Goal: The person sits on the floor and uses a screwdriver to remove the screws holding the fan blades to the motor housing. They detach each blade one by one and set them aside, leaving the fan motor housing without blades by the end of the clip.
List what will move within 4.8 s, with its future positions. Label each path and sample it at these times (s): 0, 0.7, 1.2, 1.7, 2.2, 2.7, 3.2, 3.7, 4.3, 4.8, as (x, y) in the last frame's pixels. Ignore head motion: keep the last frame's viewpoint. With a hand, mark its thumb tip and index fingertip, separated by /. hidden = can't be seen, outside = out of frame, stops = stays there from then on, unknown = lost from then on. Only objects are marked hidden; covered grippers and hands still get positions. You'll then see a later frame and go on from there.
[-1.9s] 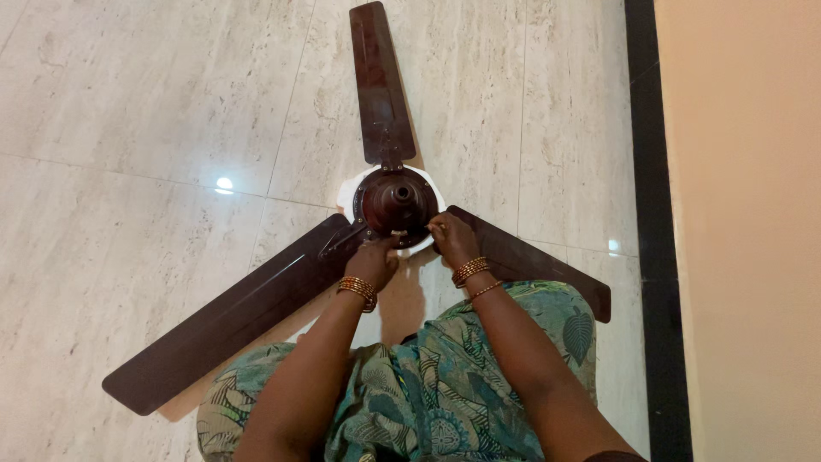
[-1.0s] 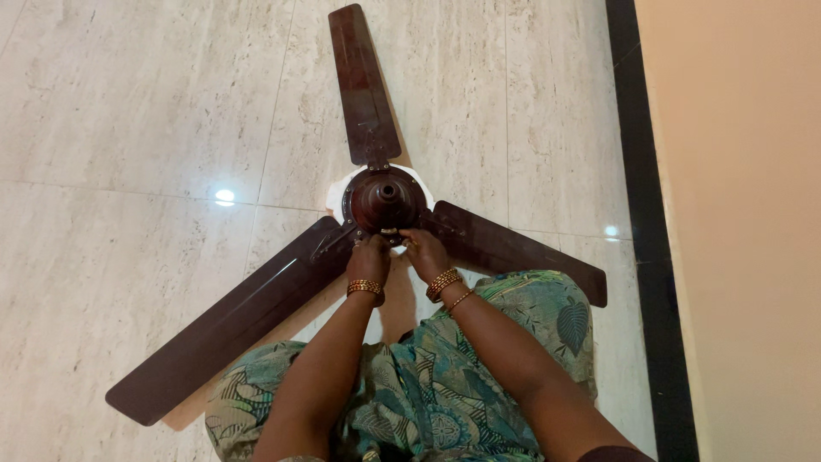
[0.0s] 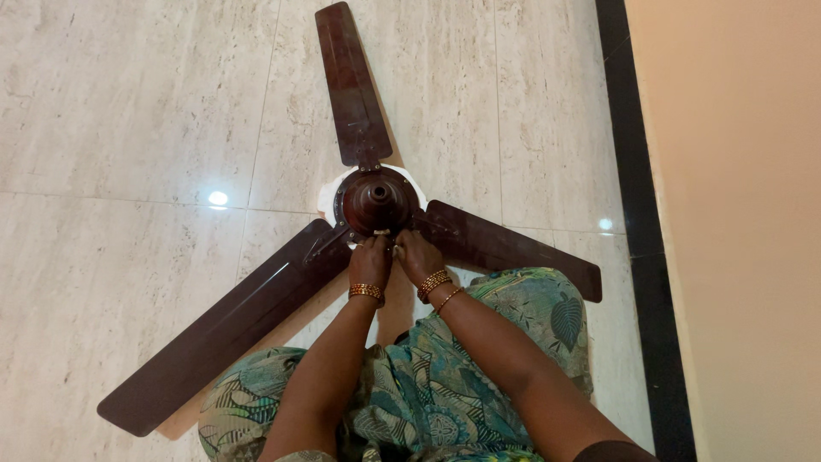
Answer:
dark brown fan blade: (507, 249) (507, 249) (507, 258) (508, 255) (527, 252) (543, 210) (588, 160) (500, 189) (495, 166) (494, 173)
left hand: (388, 247)/(386, 244) (387, 250)/(386, 243) (380, 275)/(373, 262) (393, 307)/(387, 285) (395, 301)/(388, 280) (398, 300)/(391, 279) (400, 301)/(393, 280) (401, 302)/(394, 281) (394, 307)/(388, 286) (392, 307)/(386, 286)
right hand: (396, 248)/(400, 242) (397, 249)/(401, 239) (430, 231)/(445, 204) (431, 242)/(428, 206) (450, 231)/(443, 203) (501, 196)/(480, 167) (591, 185)/(614, 162) (509, 238)/(503, 216) (527, 235)/(496, 222) (525, 245)/(499, 230)

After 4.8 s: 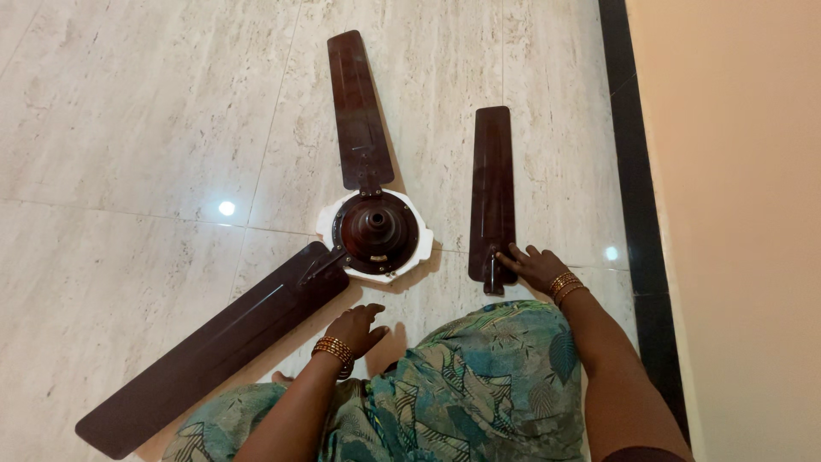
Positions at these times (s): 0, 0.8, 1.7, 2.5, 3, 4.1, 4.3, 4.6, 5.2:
dark brown fan blade: (493, 196) (489, 197) (484, 211) stops
brown ceiling fan motor with blades: (375, 232) (375, 232) (375, 232) (371, 237) (373, 245) (344, 262) stops
white foam base: (375, 236) (375, 236) (374, 233) (373, 241) (377, 246) (347, 264) stops
yellow-handled screwdriver: hidden hidden hidden hidden hidden (415, 265) (426, 241) (417, 241) (402, 243)
left hand: (387, 330)/(381, 309) (386, 332)/(382, 310) (378, 295)/(355, 273) (376, 296)/(365, 281) (355, 270)/(361, 284) (303, 260)/(285, 243) (336, 267)/(328, 245) (372, 288)/(357, 258) (358, 277)/(324, 242)
right hand: (524, 268)/(498, 253) (465, 257)/(497, 215) (448, 235)/(455, 219) (423, 244)/(430, 240) (417, 270)/(428, 271) (414, 250)/(409, 238) (432, 229)/(430, 215) (428, 229)/(425, 214) (407, 245)/(403, 225)

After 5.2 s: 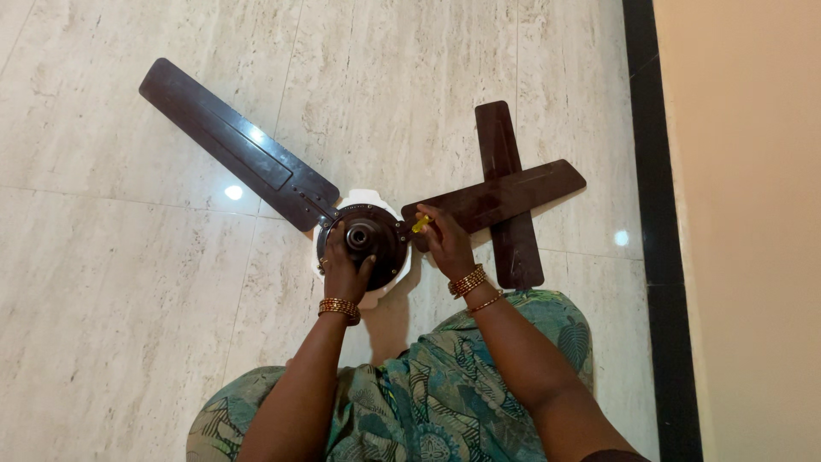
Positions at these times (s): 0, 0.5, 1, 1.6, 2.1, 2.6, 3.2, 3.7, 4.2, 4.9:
yellow-handled screwdriver: (419, 225) (416, 229) (414, 232) (414, 231) (410, 231) (408, 234) (413, 232) (408, 233) (411, 232) (419, 262)
left hand: (373, 259)/(339, 222) (384, 262)/(364, 220) (387, 269)/(385, 238) (397, 256)/(394, 228) (398, 250)/(396, 222) (396, 248)/(383, 216) (400, 252)/(391, 220) (402, 253)/(392, 220) (397, 252)/(391, 220) (414, 279)/(411, 248)
right hand: (425, 227)/(421, 206) (417, 231)/(416, 213) (407, 236)/(414, 219) (408, 235)/(410, 219) (409, 237)/(401, 216) (414, 236)/(403, 219) (410, 232)/(417, 219) (410, 237)/(404, 228) (411, 230)/(409, 221) (418, 234)/(410, 216)

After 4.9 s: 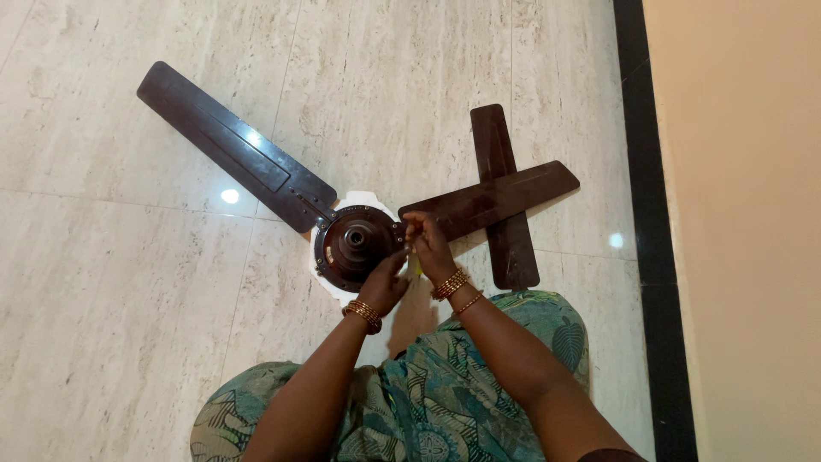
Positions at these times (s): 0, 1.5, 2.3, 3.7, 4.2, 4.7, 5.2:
yellow-handled screwdriver: (416, 262) (410, 219) (403, 214) stops
right hand: (415, 234)/(407, 216) (414, 218)/(415, 205) (403, 218)/(394, 202) (410, 212)/(411, 200) stops

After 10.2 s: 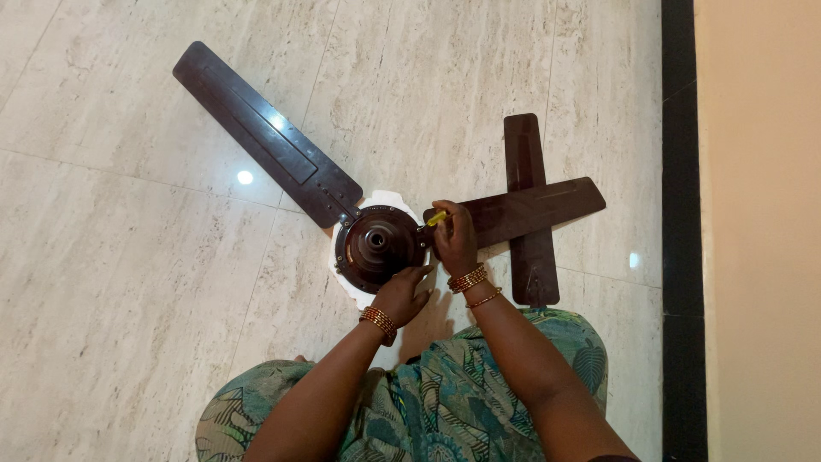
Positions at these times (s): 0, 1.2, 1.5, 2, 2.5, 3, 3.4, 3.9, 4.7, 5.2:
yellow-handled screwdriver: (435, 219) (435, 217) (435, 218) (437, 220) (433, 236) stops
right hand: (439, 220)/(438, 203) (438, 222)/(437, 202) (442, 221)/(434, 201) (447, 222)/(437, 202) (441, 236)/(435, 217) (435, 236)/(433, 217) (427, 238)/(424, 220) (428, 236)/(427, 217) (433, 229)/(431, 208) (434, 230)/(432, 215)

